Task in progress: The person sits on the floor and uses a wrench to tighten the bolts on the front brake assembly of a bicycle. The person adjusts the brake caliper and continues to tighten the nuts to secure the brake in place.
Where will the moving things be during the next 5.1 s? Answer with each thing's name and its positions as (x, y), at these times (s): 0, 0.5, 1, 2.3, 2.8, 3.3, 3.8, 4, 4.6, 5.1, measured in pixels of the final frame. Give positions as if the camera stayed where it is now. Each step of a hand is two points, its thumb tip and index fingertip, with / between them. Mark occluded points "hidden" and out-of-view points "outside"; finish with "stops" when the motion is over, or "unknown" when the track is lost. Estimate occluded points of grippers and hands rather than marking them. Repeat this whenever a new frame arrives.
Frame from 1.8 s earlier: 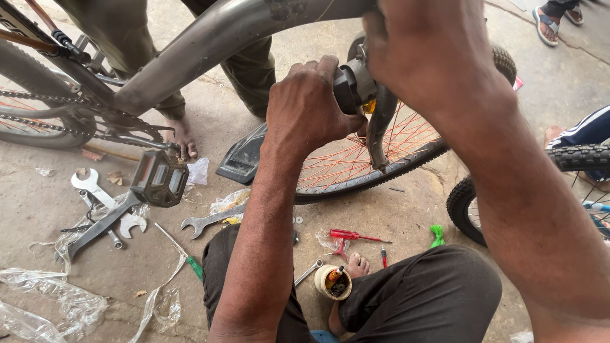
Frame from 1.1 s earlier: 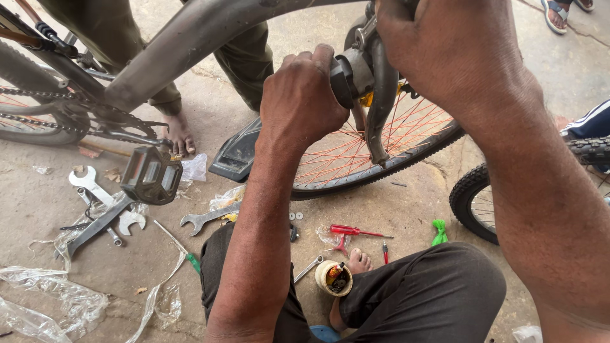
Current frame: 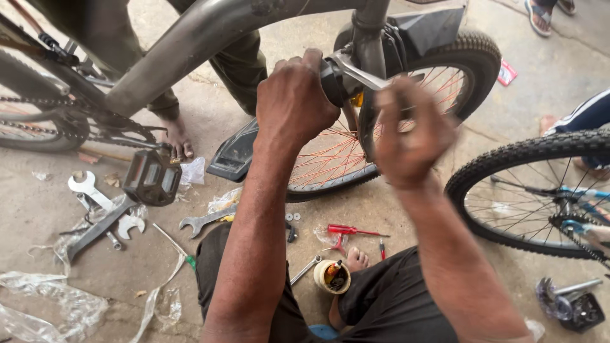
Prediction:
small silver wrench: (364, 77) (366, 54) (368, 29) (350, 31) (353, 8) (375, 52) (468, 90) (498, 103) outside (491, 59)
grey bicycle with orange spokes: (269, 7) (265, 8) (261, 7) (262, 0) outside outside (245, 15) (258, 17) outside outside
left hand: (330, 88)/(316, 67) (332, 92)/(313, 68) (330, 92)/(311, 74) (333, 87)/(309, 70) (331, 85)/(307, 71) (329, 87)/(305, 73) (317, 122)/(295, 73) (304, 131)/(276, 96) (369, 132)/(351, 125) (328, 112)/(313, 103)

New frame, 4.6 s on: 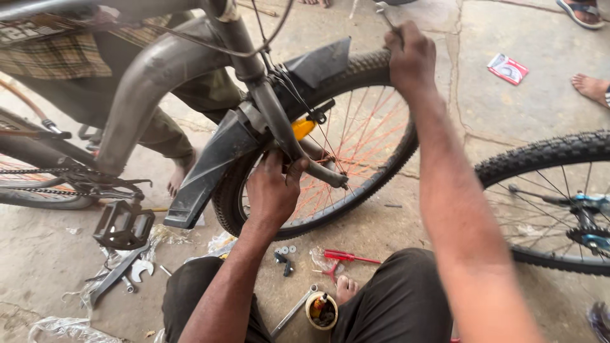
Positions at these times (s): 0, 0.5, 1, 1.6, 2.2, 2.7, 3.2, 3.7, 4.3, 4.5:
small silver wrench: (391, 23) (403, 79) (335, 101) (296, 103) (309, 76) (317, 100) (310, 30) (320, 108) (306, 86) (299, 86)
grey bicycle with orange spokes: (164, 63) (151, 74) (157, 76) (166, 68) (172, 71) (164, 71) (170, 72) (168, 68) stops
left hand: (305, 163)/(291, 159) (255, 155)/(249, 146) (298, 119)/(225, 92) (293, 115)/(241, 81) (299, 123)/(241, 76) (296, 119)/(236, 74) (295, 117)/(239, 76) stops
right hand: (392, 28)/(396, 34) (399, 87)/(405, 94) (335, 115)/(338, 96) (303, 116)/(302, 114) (292, 57)/(293, 39) (320, 91)/(328, 93) (295, 30)/(302, 27) (299, 82)/(308, 84) (300, 98)/(296, 77) (300, 93)/(302, 85)

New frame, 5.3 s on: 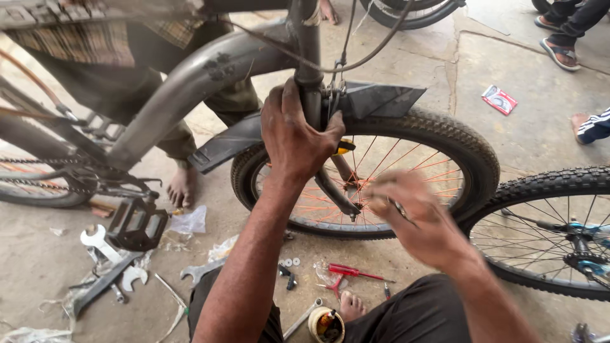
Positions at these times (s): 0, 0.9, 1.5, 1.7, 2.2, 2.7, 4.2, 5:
small silver wrench: (400, 210) (356, 80) (337, 86) (336, 87) (345, 93) (404, 69) (382, 50) (357, 64)
left hand: (333, 113)/(295, 75) (335, 118)/(293, 82) (335, 118)/(295, 81) (335, 118)/(295, 80) (334, 119)/(293, 82) (330, 118)/(295, 85) (335, 119)/(299, 90) (335, 121)/(295, 95)
right hand: (382, 208)/(377, 200) (360, 82)/(357, 75) (369, 66)/(345, 74) (365, 66)/(342, 74) (356, 84)/(344, 88) (393, 63)/(388, 44) (388, 22)/(387, 29) (353, 59)/(356, 61)

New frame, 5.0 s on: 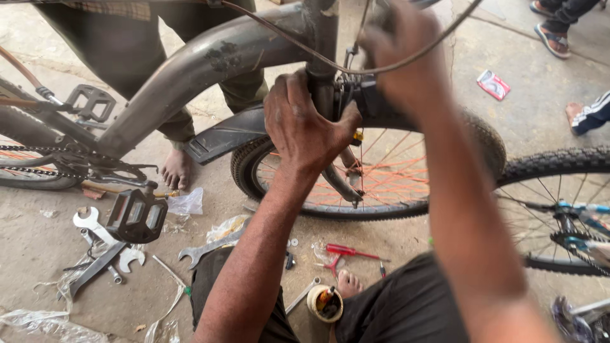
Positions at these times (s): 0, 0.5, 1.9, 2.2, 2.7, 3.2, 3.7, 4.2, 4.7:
small silver wrench: (372, 48) (397, 97) (364, 44) (431, 75) (382, 117) (390, 64) (384, 99) (420, 16) (385, 85)
right hand: (368, 42)/(370, 45) (397, 100)/(403, 97) (369, 39)/(371, 23) (409, 61)/(424, 60) (375, 110)/(390, 120) (385, 52)/(388, 35) (385, 92)/(397, 93) outside/(407, 1) (380, 70)/(390, 56)

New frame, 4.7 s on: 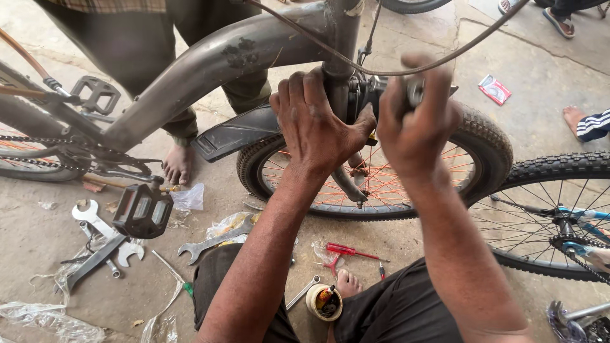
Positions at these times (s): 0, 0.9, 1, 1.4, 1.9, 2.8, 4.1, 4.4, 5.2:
small silver wrench: (405, 91) (389, 68) (397, 33) (411, 86) (383, 117) (387, 121) (398, 122) (402, 111) (394, 110)
grey bicycle with orange spokes: (240, 53) (243, 56) (244, 49) (240, 60) (244, 57) (249, 62) (246, 58) stops
right hand: (401, 75)/(413, 61) (378, 53)/(387, 45) (384, 12)/(393, 8) (411, 70)/(422, 63) (382, 140)/(387, 138) (380, 129)/(391, 136) (396, 112)/(413, 121) (401, 106)/(418, 117) unknown

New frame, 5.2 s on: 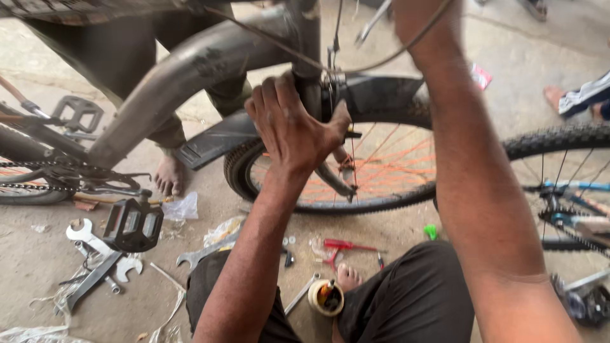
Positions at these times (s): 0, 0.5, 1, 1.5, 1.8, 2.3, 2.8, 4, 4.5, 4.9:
small silver wrench: (359, 101) (353, 100) (392, 79) (353, 108) (362, 33) (372, 109) (367, 102) (358, 116) (350, 112) hidden

